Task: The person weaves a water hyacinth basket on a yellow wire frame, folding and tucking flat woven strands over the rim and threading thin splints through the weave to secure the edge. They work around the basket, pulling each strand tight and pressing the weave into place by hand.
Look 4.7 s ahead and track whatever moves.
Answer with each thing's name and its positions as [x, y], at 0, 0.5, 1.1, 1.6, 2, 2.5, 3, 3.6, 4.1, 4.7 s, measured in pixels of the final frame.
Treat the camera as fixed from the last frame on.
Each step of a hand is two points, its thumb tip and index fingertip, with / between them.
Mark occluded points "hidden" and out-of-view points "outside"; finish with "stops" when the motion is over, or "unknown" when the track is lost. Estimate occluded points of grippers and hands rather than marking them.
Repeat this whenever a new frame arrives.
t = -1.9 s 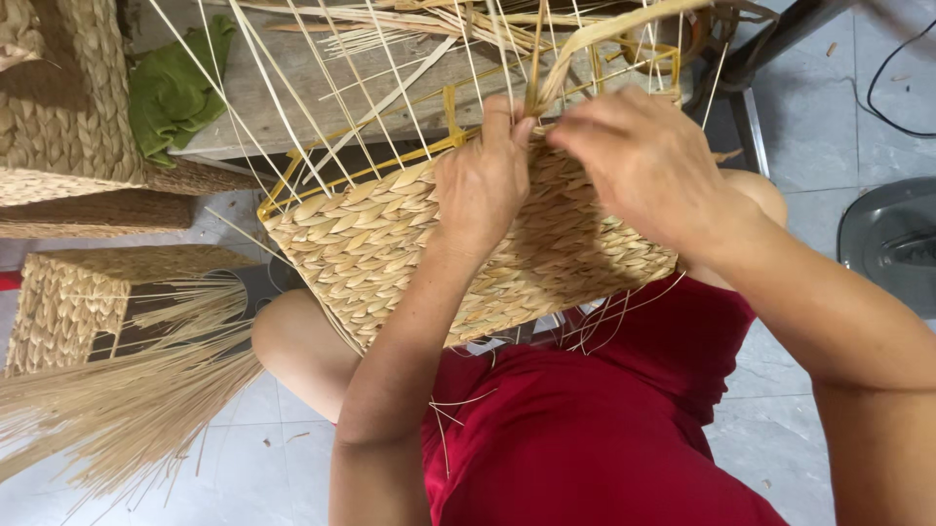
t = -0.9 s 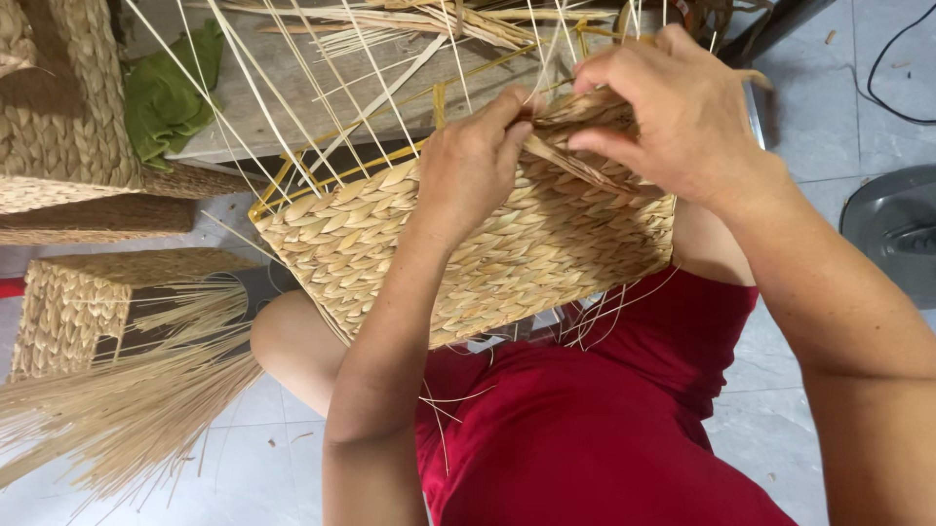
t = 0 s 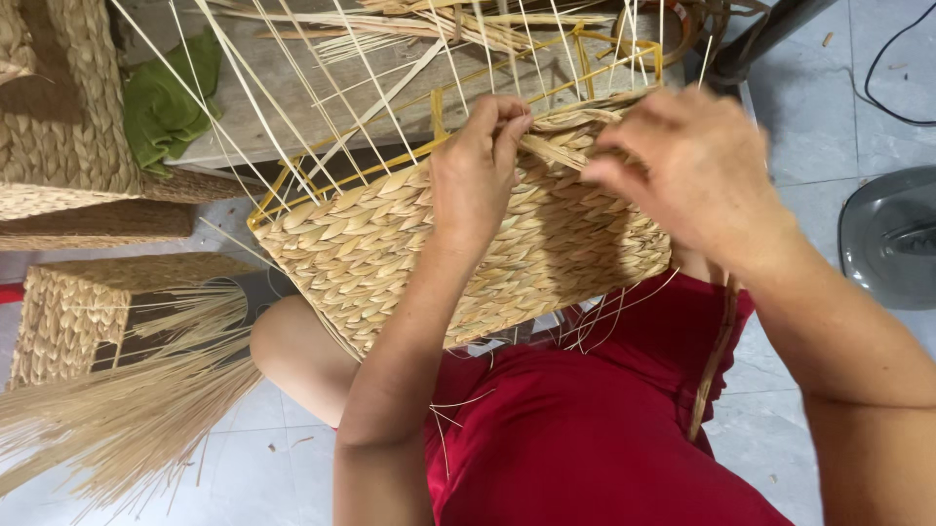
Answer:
long hyacinth strand with dark brown tip: [722, 333] [752, 348] [644, 163] [732, 243] [733, 239] [751, 265] [611, 61] [761, 13] [708, 141] [849, 164]
shorter tan hyacinth strand: [563, 153] [602, 40] [711, 13] [618, 108] [635, 106] [652, 97] [585, 55] [642, 142] [695, 203] [684, 177]
left hand: [528, 119]/[521, 109] [540, 112]/[525, 108] [529, 116]/[525, 110] [553, 118]/[562, 106] [538, 105]/[547, 99] [553, 107]/[542, 98] [568, 98]/[555, 96] [558, 105]/[557, 93] [580, 107]/[584, 94] [542, 86]/[546, 65]
right hand: [596, 173]/[616, 146] [635, 105]/[635, 100] [671, 69]/[661, 73] [630, 125]/[653, 77] [633, 101]/[659, 96] [617, 163]/[637, 127] [640, 82]/[644, 78] [664, 24]/[650, 31] [624, 129]/[635, 74] [627, 98]/[661, 89]

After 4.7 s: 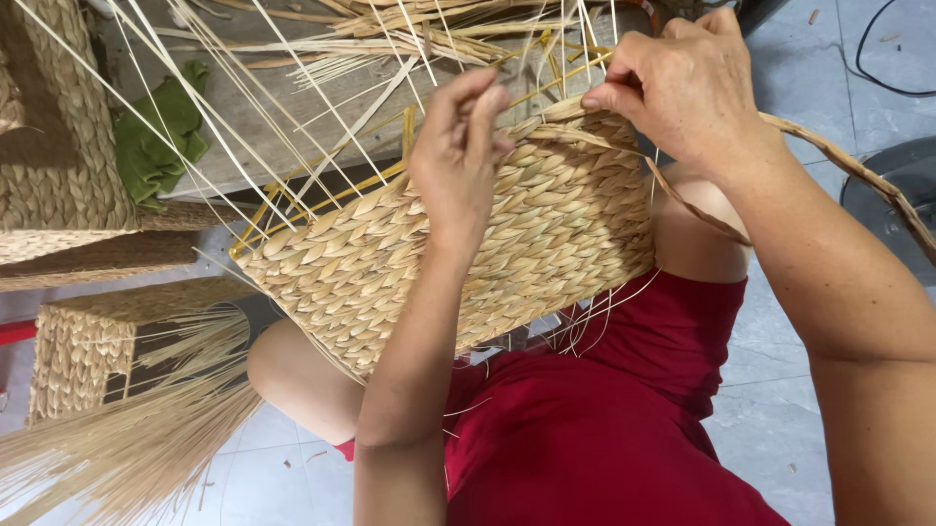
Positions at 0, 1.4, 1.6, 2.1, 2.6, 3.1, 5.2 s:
long hyacinth strand with dark brown tip: [826, 149] [611, 132] [740, 193] [745, 219] [709, 307] stops
shorter tan hyacinth strand: [658, 175] [692, 28] [611, 74] [599, 96] stops
left hand: [504, 98]/[507, 77] [557, 88]/[555, 99] [566, 101]/[568, 90] [541, 72]/[556, 64] [307, 287]/[300, 272] [330, 293]/[330, 284] [347, 280]/[338, 267]
right hand: [594, 101]/[628, 90] [603, 90]/[590, 82] [622, 77]/[632, 47] [627, 91]/[649, 79] outside outside unknown

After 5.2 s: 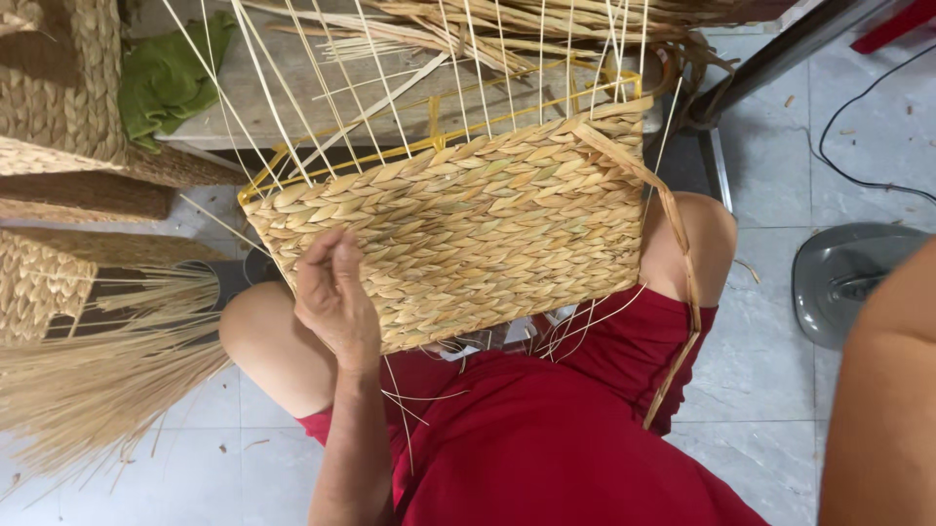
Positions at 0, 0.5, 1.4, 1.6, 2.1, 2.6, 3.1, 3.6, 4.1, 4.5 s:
wide pale hyacinth strand: hidden [647, 203] [579, 329] [634, 316] [602, 305] [687, 240] [636, 201] [660, 108] [771, 137] [765, 130]
left hand: [349, 247]/[342, 232] [531, 213]/[540, 187] [563, 292]/[587, 253] [598, 330]/[581, 298] [583, 331]/[578, 323] [535, 260]/[535, 250] [586, 212]/[593, 184] [546, 139]/[549, 124] [584, 128]/[582, 113] [571, 156]/[574, 145]

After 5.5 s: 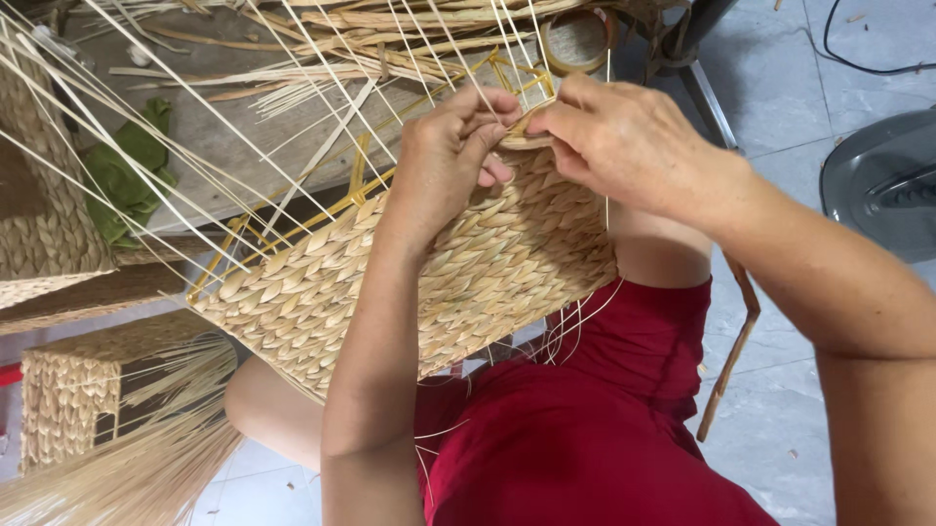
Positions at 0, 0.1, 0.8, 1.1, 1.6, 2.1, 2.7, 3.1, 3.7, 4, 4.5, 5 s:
long hyacinth strand with dark brown tip: [739, 278] [757, 263] [741, 104] [611, 16] [794, 112] [740, 53] [864, 39] [651, 122] [571, 150] [567, 144] [579, 140] [618, 157]
wide pale hyacinth strand: [526, 129] [537, 123] [554, 127] [561, 139] [578, 136] [557, 132] [586, 91] [586, 65] [551, 9] [510, 15] [503, 18] [469, 21]
left hand: [505, 124]/[515, 102] [519, 130]/[526, 110] [513, 123]/[512, 111] [522, 104]/[517, 103] [530, 97]/[541, 91] [512, 111]/[506, 89] [553, 100]/[537, 99] [552, 121]/[540, 119] [543, 171]/[542, 150] [544, 163]/[540, 143] [546, 164]/[537, 146] [548, 158]/[540, 100]
right hand: [561, 145]/[549, 127] [558, 120]/[548, 106] [529, 63]/[528, 54] [587, 79]/[571, 87] [581, 97]/[583, 87] [573, 144]/[573, 123] [612, 84]/[620, 63] [635, 22]/outside [536, 116]/[527, 105] [555, 101]/[542, 93] [572, 114]/[567, 101] [543, 74]/[541, 74]

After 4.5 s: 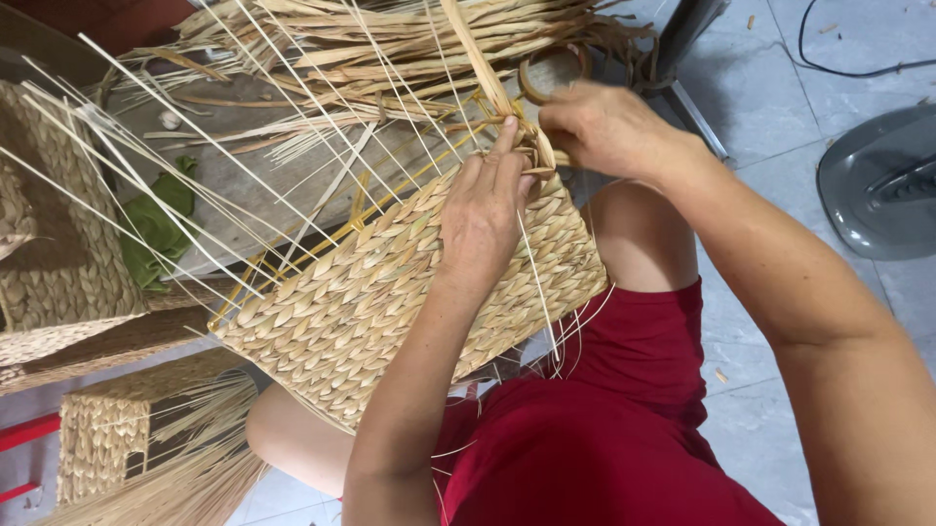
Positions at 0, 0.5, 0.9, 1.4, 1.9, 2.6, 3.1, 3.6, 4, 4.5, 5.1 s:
long hyacinth strand with dark brown tip: [556, 158] [586, 170] [589, 167] [605, 165] [605, 158] [607, 156] [613, 162] [629, 151] [651, 161] stops
wide pale hyacinth strand: [475, 58] [447, 64] [416, 61] [322, 207] [311, 266] [408, 229] [436, 160] [535, 82] [560, 92] [588, 70] [611, 85]
left hand: [529, 182]/[517, 165] [530, 177]/[516, 126] [530, 175]/[519, 142] [518, 175]/[510, 158] [519, 176]/[513, 142] [520, 175]/[511, 135] [520, 143]/[499, 144] [503, 132]/[496, 126] [496, 139]/[489, 121] [502, 142]/[482, 117] [500, 143]/[456, 93]
right hand: [551, 136]/[545, 126] [522, 104]/[521, 105] [525, 105]/[515, 117] [532, 99]/[524, 108] [530, 104]/[523, 113] [528, 98]/[533, 107] [564, 45]/[571, 57] [549, 38]/[544, 45] [570, 58]/[563, 64] [625, 1]/[623, 20] [664, 7]/[653, 32]

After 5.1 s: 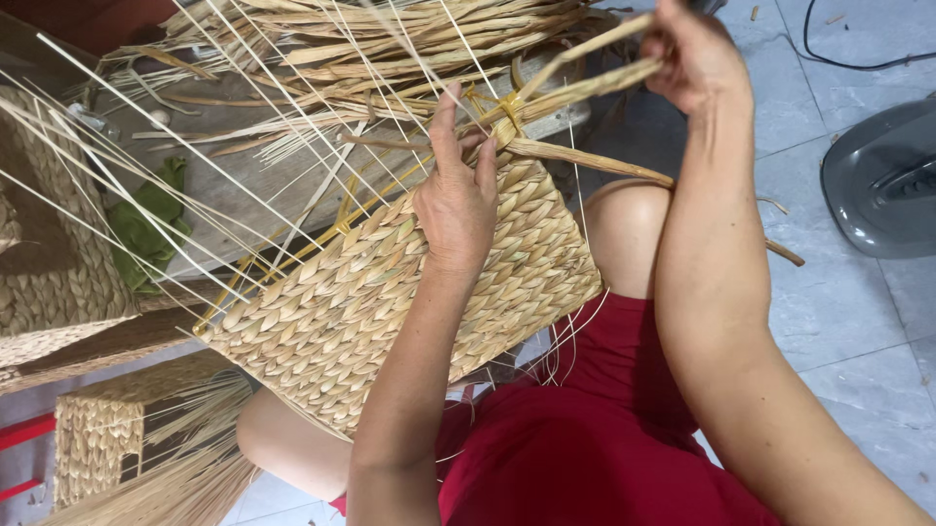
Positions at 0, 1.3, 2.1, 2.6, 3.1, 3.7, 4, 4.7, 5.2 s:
long hyacinth strand with dark brown tip: [651, 175] [651, 175] [651, 175] [651, 175] [651, 175] [739, 107] [727, 97] [624, 90] [638, 63]
wide pale hyacinth strand: [607, 80] [628, 54] [567, 50] [568, 46] [539, 43] [533, 48] [536, 50] [572, 58] [569, 49]
left hand: [490, 142]/[443, 91] [553, 108]/[537, 93] [480, 141]/[486, 118] [483, 175]/[498, 122] [518, 112]/[514, 97] [510, 100]/[507, 94] [511, 101]/[509, 96] [481, 164]/[486, 122] [486, 174]/[490, 124]
right hand: outside/[650, 26] outside [522, 86]/[520, 85] [538, 66]/[536, 66] [539, 111]/[532, 94] [527, 107]/[511, 89] [515, 108]/[516, 96] [529, 128]/[520, 112] [513, 130]/[517, 107]

